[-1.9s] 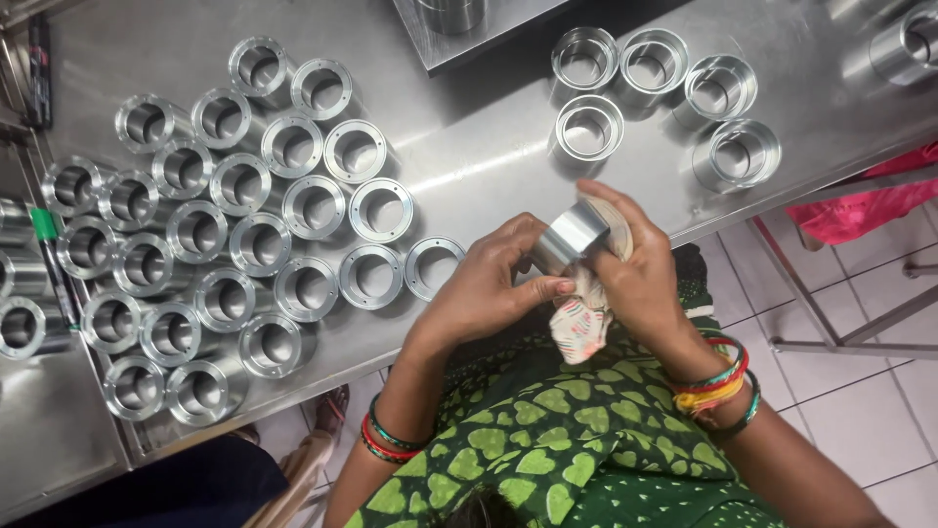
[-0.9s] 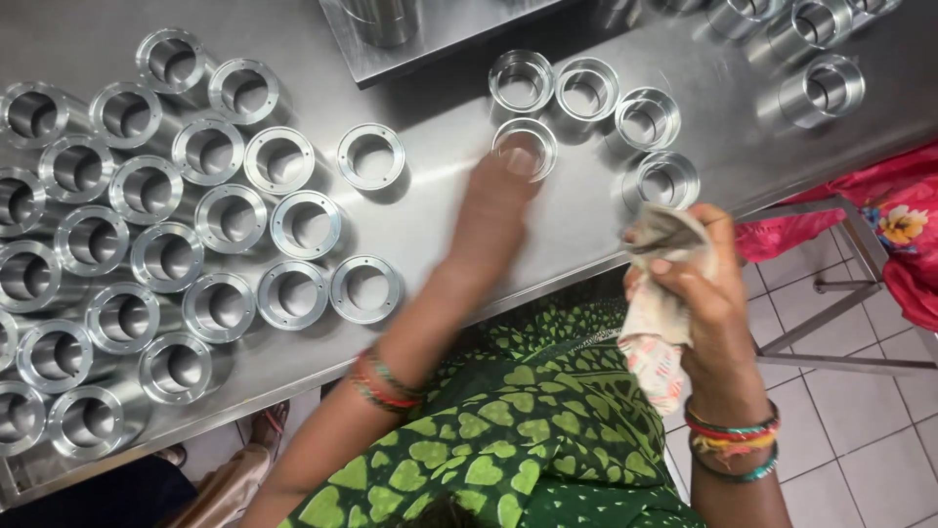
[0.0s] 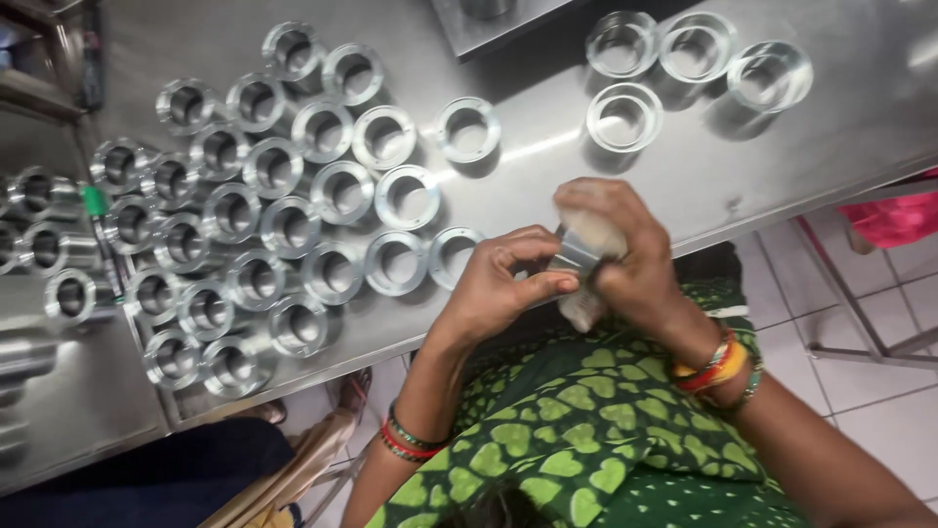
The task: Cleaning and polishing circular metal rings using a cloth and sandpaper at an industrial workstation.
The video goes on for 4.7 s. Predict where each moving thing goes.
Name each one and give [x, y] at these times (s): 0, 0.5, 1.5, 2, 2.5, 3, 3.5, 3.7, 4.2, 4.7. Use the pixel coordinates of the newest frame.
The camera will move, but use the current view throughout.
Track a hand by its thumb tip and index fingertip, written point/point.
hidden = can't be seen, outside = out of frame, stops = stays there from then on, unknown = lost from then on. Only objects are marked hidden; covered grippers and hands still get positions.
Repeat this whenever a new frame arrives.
cream printed cloth: [589, 252] [588, 295] [640, 297] [607, 297] [672, 260] [802, 241] [710, 218] [577, 249] [590, 246] [610, 276]
flanged steel ring: [576, 255] [584, 247] [584, 221] [573, 223] [512, 226] [474, 197] stops
flanged steel ring: [768, 79] [768, 79] [768, 79] [768, 79] [768, 79] [733, 81] [613, 216] [560, 269] [570, 270] [570, 218]
left hand: [571, 289]/[575, 263] [586, 290]/[576, 278] [561, 259]/[561, 201] [562, 243]/[545, 185] [490, 210]/[496, 186] [698, 159]/[735, 105] [626, 249]/[614, 225] [581, 287]/[581, 264] [585, 298]/[584, 281] [546, 260]/[545, 207]
right hand: [565, 253]/[557, 210] [583, 251]/[567, 203] [604, 259]/[616, 185] [577, 270]/[597, 204] [650, 230]/[671, 177] [788, 218]/[808, 149] [681, 219]/[710, 150] [563, 268]/[558, 217] [576, 257]/[567, 209] [590, 246]/[607, 180]

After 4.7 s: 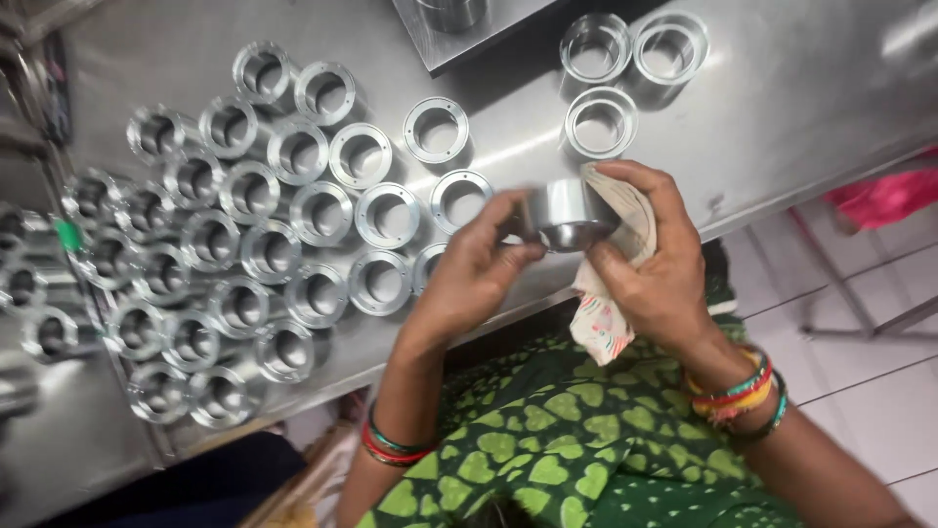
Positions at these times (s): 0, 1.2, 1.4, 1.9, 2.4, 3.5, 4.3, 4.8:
cream printed cloth: [613, 271] [774, 211] [790, 216] [627, 215] [581, 230] [700, 210] [790, 176] [700, 228]
flanged steel ring: [569, 214] [514, 237] stops
flanged steel ring: [668, 51] [693, 33] [681, 103] [588, 230] [567, 240] [570, 147] [510, 133] [510, 133]
flanged steel ring: [595, 50] [595, 50] [595, 50] [595, 50] [595, 50] [595, 50] [696, 57] [687, 182]
left hand: [546, 259]/[542, 205] [687, 116]/[706, 77] [691, 150]/[699, 140] [624, 240]/[622, 213] [586, 270]/[586, 247] [538, 136]/[546, 103] [687, 99]/[688, 89] [680, 232]/[685, 200]
right hand: [590, 242]/[603, 174] [753, 183]/[788, 134] [781, 188]/[819, 139] [619, 221]/[612, 167] [559, 231]/[556, 173] [667, 189]/[695, 121] [772, 161]/[830, 92] [685, 191]/[674, 134]

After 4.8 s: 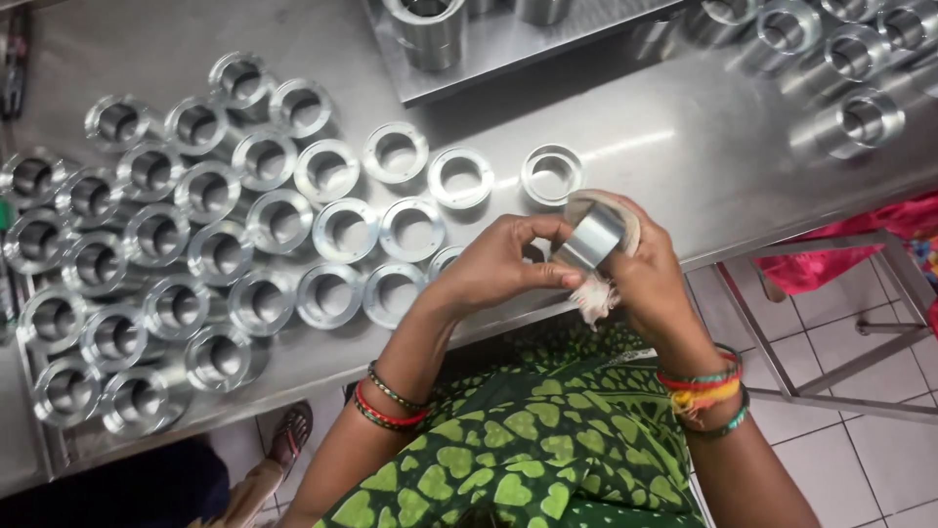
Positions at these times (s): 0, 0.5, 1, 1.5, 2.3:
cream printed cloth: [601, 279] [567, 305] [539, 299] [603, 275] [563, 194]
flanged steel ring: [591, 238] [549, 258] [506, 232] [494, 257] [494, 257]
left hand: [581, 281]/[587, 253] [543, 324]/[537, 285] [489, 242]/[480, 186] [478, 237]/[483, 219] [518, 271]/[524, 247]
right hand: [590, 245]/[582, 195] [556, 267]/[542, 226] [515, 285]/[529, 221] [579, 268]/[576, 230] [560, 178]/[553, 160]

